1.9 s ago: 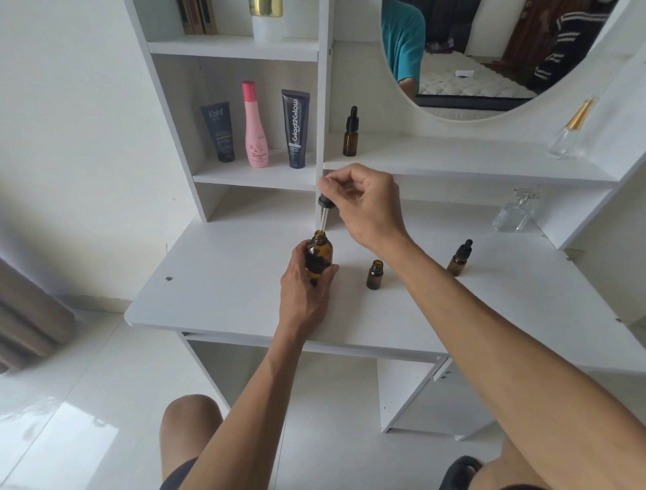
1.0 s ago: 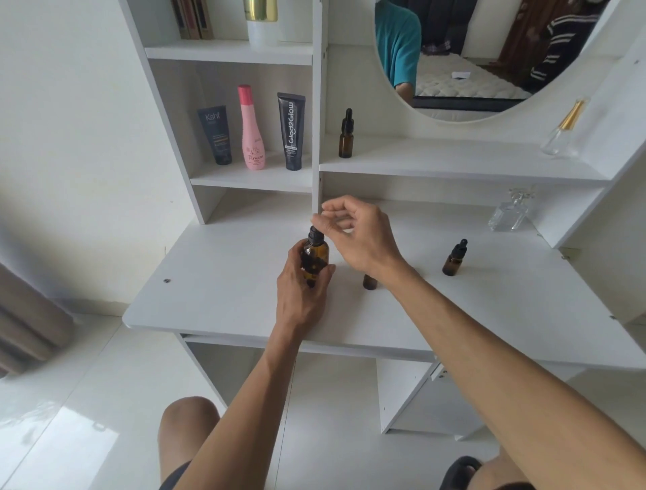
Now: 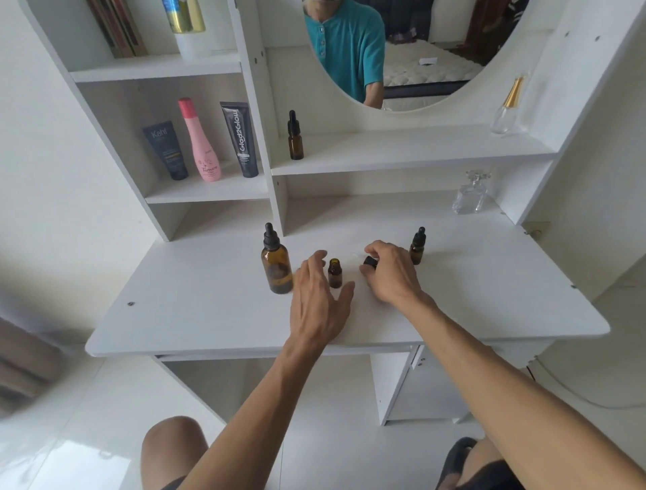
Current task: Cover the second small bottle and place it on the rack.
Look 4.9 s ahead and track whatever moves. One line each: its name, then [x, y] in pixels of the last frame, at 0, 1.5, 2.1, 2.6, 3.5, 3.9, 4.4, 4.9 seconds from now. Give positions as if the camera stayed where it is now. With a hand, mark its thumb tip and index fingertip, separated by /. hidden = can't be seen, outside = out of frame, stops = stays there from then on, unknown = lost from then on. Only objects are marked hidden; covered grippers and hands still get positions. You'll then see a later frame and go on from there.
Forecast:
small amber glass bottle: [335, 275] [334, 277] [335, 276] [335, 276] [335, 275] [341, 275] [363, 230] [335, 144]
small black dropper cap: [370, 263] [336, 261] [338, 260] [339, 259] [338, 259] [343, 257] [370, 207] [337, 117]
left hand: [349, 280]/[324, 251] [345, 276]/[335, 276] [343, 275]/[335, 276] [343, 276]/[334, 278] [344, 275]/[334, 278] [347, 280]/[334, 271] [355, 260]/[331, 239] [356, 256]/[331, 238]
right hand: [363, 266]/[367, 251] [340, 262]/[326, 242] [335, 262]/[331, 247] [336, 262]/[330, 246] [338, 264]/[332, 251] [339, 266]/[338, 252] [364, 213]/[363, 200] [333, 121]/[334, 106]

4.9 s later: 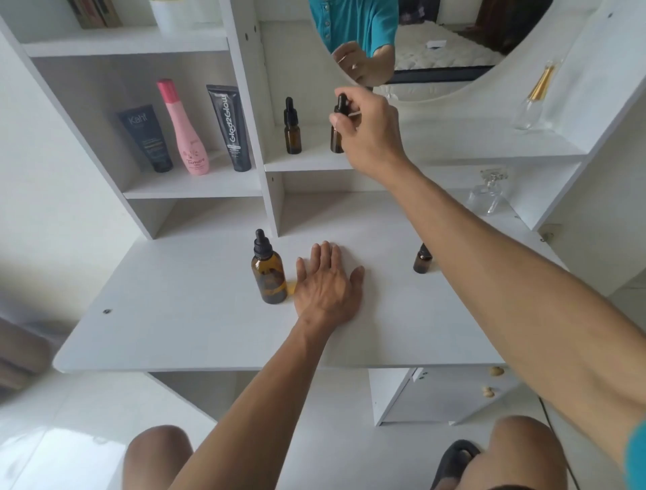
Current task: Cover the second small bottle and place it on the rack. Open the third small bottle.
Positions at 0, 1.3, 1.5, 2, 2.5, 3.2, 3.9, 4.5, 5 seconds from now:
small black dropper cap: [341, 108] [326, 114] stops
small amber glass bottle: [422, 264] [422, 264] [422, 264] [422, 264] [419, 265] [349, 285] [336, 284] stops
small black dropper cap: [425, 252] [425, 252] [425, 252] [425, 252] [430, 245] [353, 267] [344, 266] stops
left hand: [357, 265]/[330, 242] [356, 266]/[331, 245] [356, 267]/[332, 246] [350, 272]/[333, 251] [351, 273]/[336, 253] [355, 291]/[340, 269] [348, 283]/[339, 281] stops
right hand: [337, 112]/[338, 95] [329, 135]/[350, 101] [363, 154]/[370, 132] [416, 246]/[432, 220] [421, 250]/[423, 238] [346, 271]/[346, 255] [338, 265]/[341, 256] [337, 266]/[336, 254] [344, 266]/[337, 249]

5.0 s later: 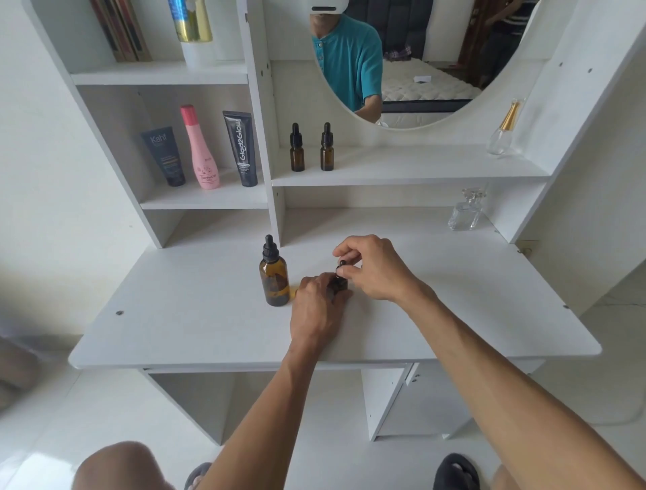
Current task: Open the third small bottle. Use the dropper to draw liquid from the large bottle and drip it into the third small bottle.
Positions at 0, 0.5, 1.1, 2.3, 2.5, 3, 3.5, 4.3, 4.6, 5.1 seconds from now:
large glass dropper with black cap: [271, 250] [271, 250] [271, 250] [271, 250] [271, 250] [271, 250] [271, 246] [272, 244] [267, 220] [270, 237]
small black dropper cap: [342, 267] [342, 269] [376, 223] [376, 275] stops
left hand: [347, 287]/[340, 283] [347, 285]/[337, 283] [347, 288]/[337, 281] [349, 287]/[339, 282] [351, 291]/[338, 282] [322, 303]/[310, 301] [291, 275]/[261, 257] [290, 277]/[271, 263] stops
right hand: [343, 270]/[336, 254] [338, 278]/[334, 258] [364, 230]/[366, 224] [365, 285]/[369, 266] [364, 285]/[369, 265] [354, 262]/[358, 238] [252, 253]/[266, 238] [258, 247]/[264, 236] [259, 212]/[258, 201] [260, 222]/[265, 230]

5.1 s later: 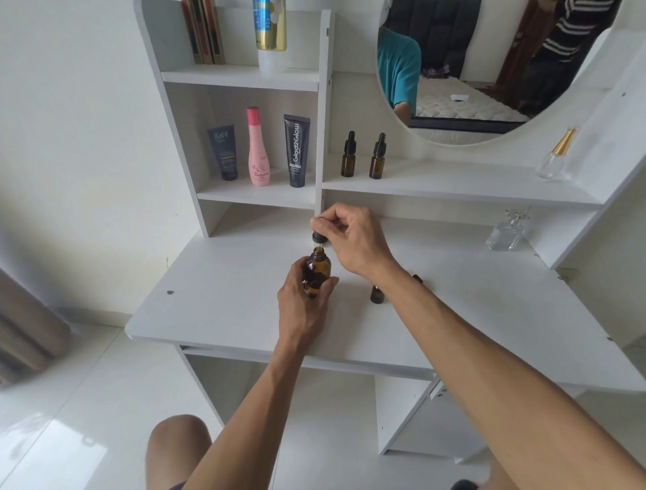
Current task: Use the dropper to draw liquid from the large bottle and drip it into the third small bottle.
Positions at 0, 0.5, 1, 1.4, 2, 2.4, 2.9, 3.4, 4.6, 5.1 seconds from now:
large glass dropper with black cap: [320, 236] [319, 253] [318, 253] [327, 214] [393, 194] [419, 217] [408, 230] [402, 233] [397, 233] [394, 227]
right hand: [314, 221]/[318, 229] [313, 236]/[316, 244] [312, 235]/[317, 244] [325, 197]/[327, 200] [401, 171]/[399, 174] [424, 196]/[423, 201] [412, 212]/[412, 217] [404, 214]/[404, 222] [395, 213]/[397, 222] [395, 207]/[396, 216]

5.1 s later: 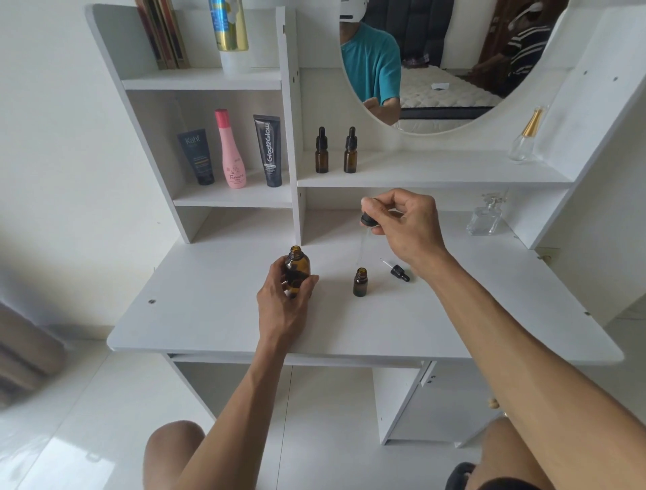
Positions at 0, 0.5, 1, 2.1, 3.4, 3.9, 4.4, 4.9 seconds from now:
large glass dropper with black cap: [368, 219] [308, 192] [296, 203] [294, 252] [298, 213] [314, 185] [371, 199] [381, 219]
right hand: [366, 200]/[368, 208] [306, 169]/[301, 172] [292, 184]/[285, 188] [287, 234]/[287, 240] [294, 195]/[293, 196] [314, 162]/[313, 167] [372, 176]/[369, 181] [382, 200]/[379, 205]

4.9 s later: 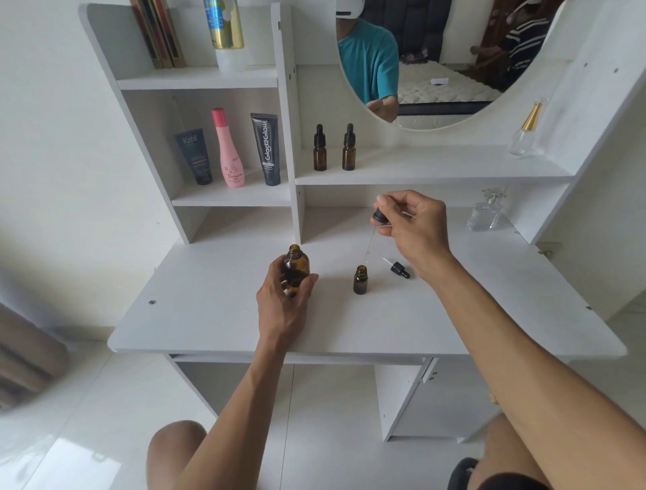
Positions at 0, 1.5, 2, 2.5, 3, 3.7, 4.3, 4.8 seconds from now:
large glass dropper with black cap: [381, 216] [370, 224] [370, 222] [358, 200] [304, 187] [293, 210] [292, 241] [293, 250]
right hand: [381, 197]/[378, 202] [366, 205]/[367, 215] [366, 203]/[367, 213] [358, 177]/[354, 184] [304, 162]/[299, 169] [288, 189]/[286, 198] [285, 222]/[287, 233] [285, 230]/[288, 236]

